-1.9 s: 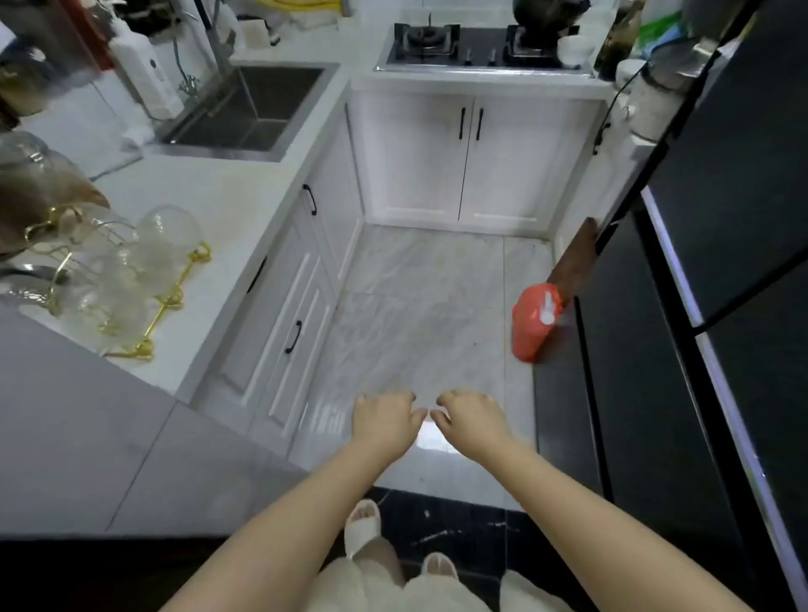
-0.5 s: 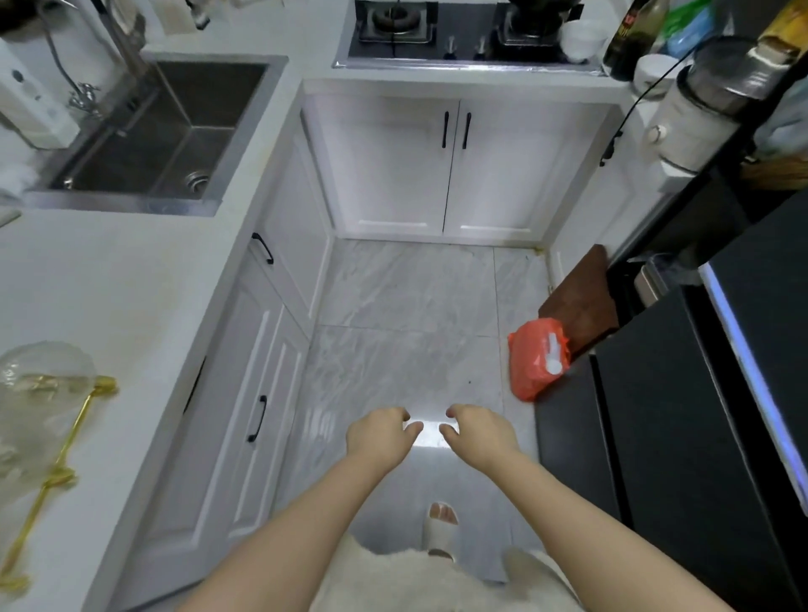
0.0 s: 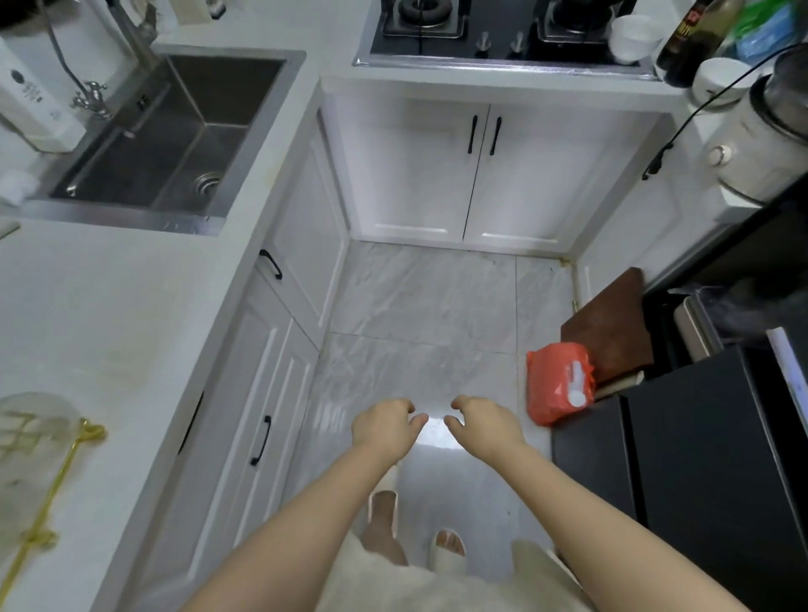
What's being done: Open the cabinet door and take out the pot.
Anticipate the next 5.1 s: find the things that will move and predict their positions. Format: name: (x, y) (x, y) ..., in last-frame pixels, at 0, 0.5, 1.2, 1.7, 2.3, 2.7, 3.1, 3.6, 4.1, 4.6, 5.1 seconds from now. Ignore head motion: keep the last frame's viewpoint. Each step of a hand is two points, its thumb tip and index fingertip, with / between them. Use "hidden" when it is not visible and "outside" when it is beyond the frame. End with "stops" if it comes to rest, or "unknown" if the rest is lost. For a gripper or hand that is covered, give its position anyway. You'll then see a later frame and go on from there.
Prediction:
white cabinet door with black handle: (407, 174) (407, 174) (407, 174) (407, 174) (407, 174) (407, 174) (407, 174) (398, 165) (407, 168) (391, 161) (372, 167)
left hand: (422, 408)/(409, 405) (394, 320)/(385, 323) (438, 231)/(428, 244) (421, 197)/(413, 211) (440, 162)/(435, 170) (463, 151)/(458, 154) (472, 133)/(469, 130) (468, 136)/(472, 139) (464, 144)/(465, 152) (456, 142)/(439, 131) (407, 169)/(400, 155)
right hand: (450, 412)/(454, 400) (430, 314)/(441, 305) (477, 235)/(482, 234) (464, 208)/(471, 209) (467, 170)/(475, 172) (483, 160)/(486, 159) (478, 137)/(480, 131) (471, 135)/(470, 130) (474, 139)/(475, 132) (465, 147)/(460, 149) (410, 176)/(402, 163)

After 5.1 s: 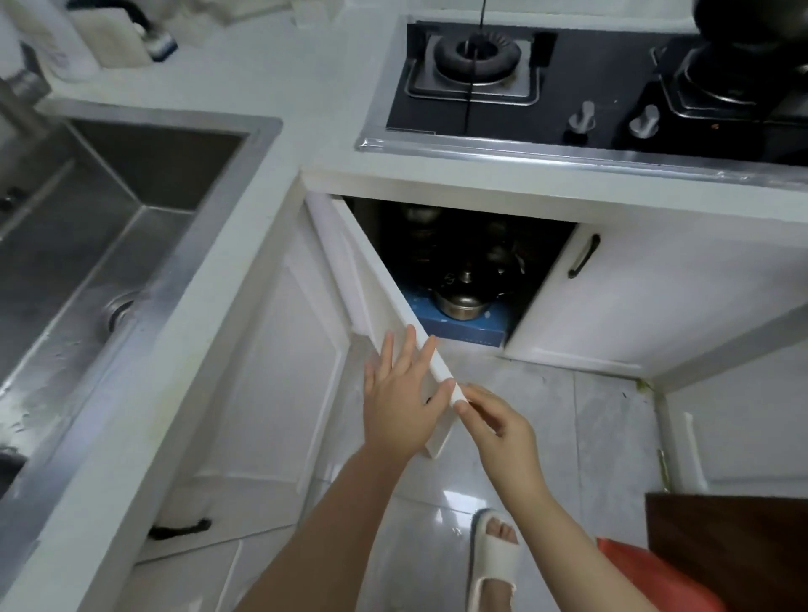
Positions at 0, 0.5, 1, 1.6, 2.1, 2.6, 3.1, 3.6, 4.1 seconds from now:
white cabinet door with black handle: (381, 303) (341, 319) (319, 340) (288, 337) stops
brown glass pot lid with metal knob: (465, 280) (465, 280) (465, 280) (465, 280) (465, 280) (465, 280) (465, 280) (463, 285) (453, 295)
left hand: (448, 373)/(433, 330) (322, 418)/(314, 381) (247, 423)/(239, 428) (356, 372)/(306, 364) (441, 332)/(424, 327) (438, 318)/(429, 314) (446, 301)/(428, 295) (451, 297)/(433, 286) (442, 311)/(432, 299)
right hand: (455, 402)/(443, 392) (331, 475)/(321, 433) (340, 441)/(333, 411) (423, 382)/(416, 354) (467, 335)/(467, 317) (472, 311)/(477, 306) (468, 306)/(483, 301) (465, 301)/(489, 289) (460, 315)/(481, 297)

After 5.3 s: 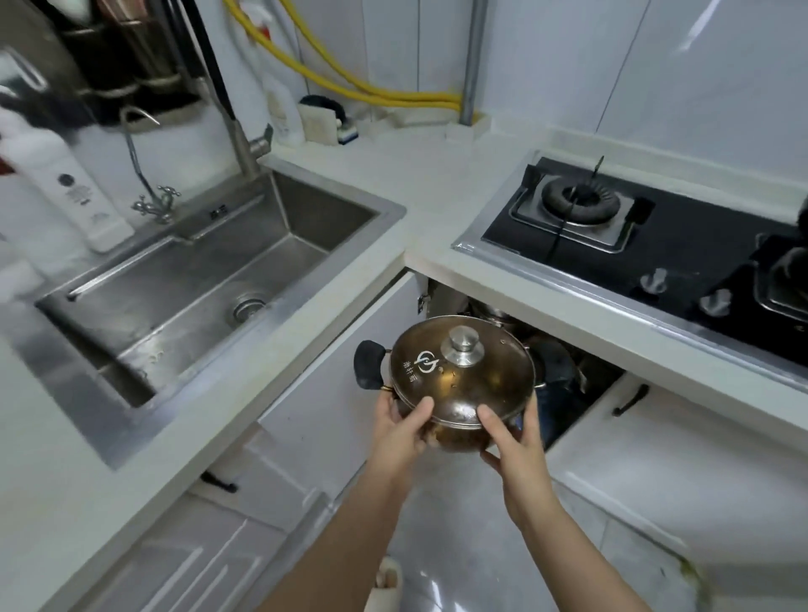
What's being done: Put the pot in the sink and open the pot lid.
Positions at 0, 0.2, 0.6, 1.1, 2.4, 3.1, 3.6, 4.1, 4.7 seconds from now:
steel pot with two black handles: (462, 391) (438, 344) (340, 236) (265, 198) (267, 260) (271, 266) stops
brown glass pot lid with metal knob: (462, 366) (437, 318) (338, 209) (259, 177) (263, 252) (254, 238) (261, 247) (274, 179) (352, 158)
left hand: (437, 404)/(414, 377) (410, 356)/(386, 331) (310, 251)/(291, 231) (241, 212)/(225, 206) (255, 274)/(245, 277) (251, 258)/(244, 255) (247, 264)/(237, 268) (241, 201)/(233, 196) (322, 170)/(315, 175)
right hand: (479, 408)/(520, 371) (456, 360)/(501, 318) (348, 242)/(392, 204) (273, 200)/(302, 173) (281, 261)/(303, 250) (277, 225)/(276, 225) (253, 243)/(245, 241) (261, 165)/(257, 155) (339, 137)/(341, 138)

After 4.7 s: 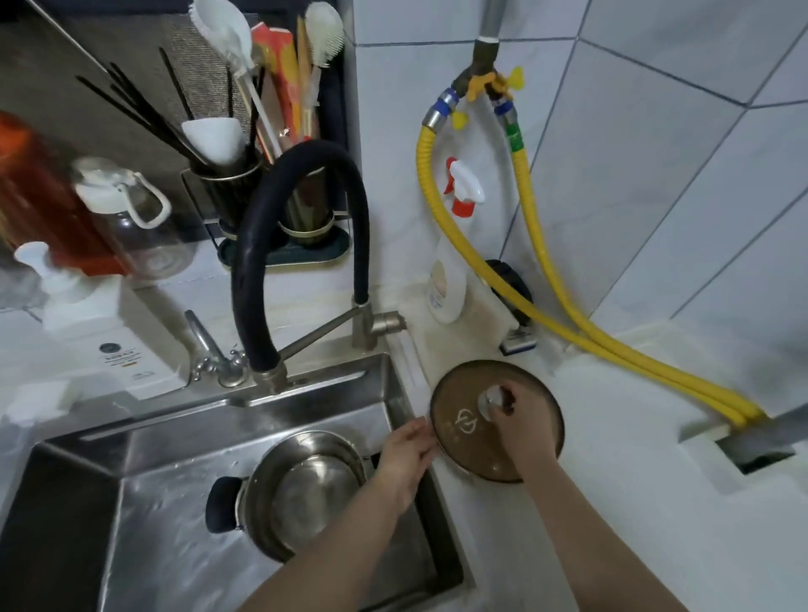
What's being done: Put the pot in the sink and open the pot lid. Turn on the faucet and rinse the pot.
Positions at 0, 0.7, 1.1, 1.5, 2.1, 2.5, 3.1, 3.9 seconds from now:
steel pot with two black handles: (306, 495) (306, 495) (313, 494) (318, 494) (327, 488) (310, 452) (299, 462) (232, 487)
brown glass pot lid with metal knob: (496, 420) (515, 416) stops
left hand: (431, 445)/(425, 426) (412, 428)/(409, 417) (250, 478)/(257, 466) (231, 508)/(224, 501) (265, 460)/(253, 468) (223, 438)/(216, 447) (176, 464)/(188, 469) (61, 507)/(87, 497)
right hand: (489, 400)/(494, 389) (448, 388)/(453, 372) (372, 356)/(390, 335) (373, 356)/(396, 331) (393, 332)/(405, 324) (409, 328)/(401, 335) (371, 411)/(382, 399) (304, 471)/(311, 451)

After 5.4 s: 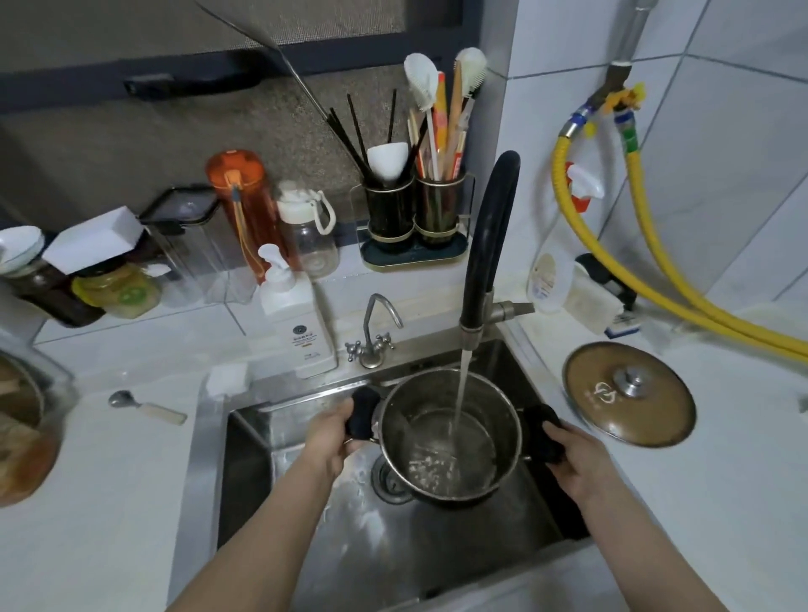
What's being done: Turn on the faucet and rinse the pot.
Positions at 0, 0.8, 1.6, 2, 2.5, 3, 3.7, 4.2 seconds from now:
steel pot with two black handles: (448, 437) (475, 464) (444, 440) (435, 439) (446, 413) (461, 416) (431, 417) (454, 423)
left hand: (349, 400)/(360, 404) (380, 422)/(381, 421) (351, 404)/(350, 409) (345, 409)/(345, 411) (358, 430)/(358, 407) (368, 435)/(369, 407) (336, 446)/(331, 411) (363, 429)/(364, 401)
right hand: (540, 427)/(540, 414) (568, 444)/(566, 443) (535, 421)/(533, 417) (525, 423)/(528, 414) (536, 419)/(532, 390) (553, 455)/(556, 426) (521, 456)/(526, 421) (548, 461)/(550, 431)

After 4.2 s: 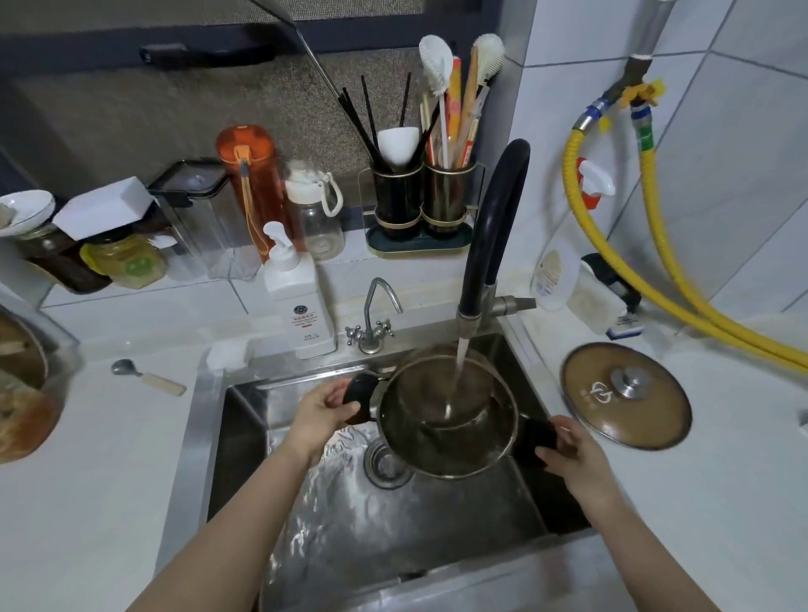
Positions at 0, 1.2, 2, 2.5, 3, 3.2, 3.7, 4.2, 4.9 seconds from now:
steel pot with two black handles: (447, 411) (414, 451) (452, 409) (432, 406) (404, 394) (376, 393) (358, 384) (362, 395) (462, 405)
left hand: (357, 410)/(359, 384) (329, 400)/(330, 399) (371, 407)/(370, 393) (349, 431)/(333, 416) (317, 437)/(301, 425) (287, 443)/(272, 434) (270, 429)/(248, 416) (274, 396)/(268, 394) (377, 399)/(386, 401)
right hand: (538, 454)/(542, 425) (505, 425)/(506, 421) (541, 418)/(545, 391) (524, 442)/(525, 416) (499, 436)/(503, 426) (470, 435)/(470, 424) (453, 415)/(455, 403) (436, 362)/(440, 357) (520, 341)/(514, 337)

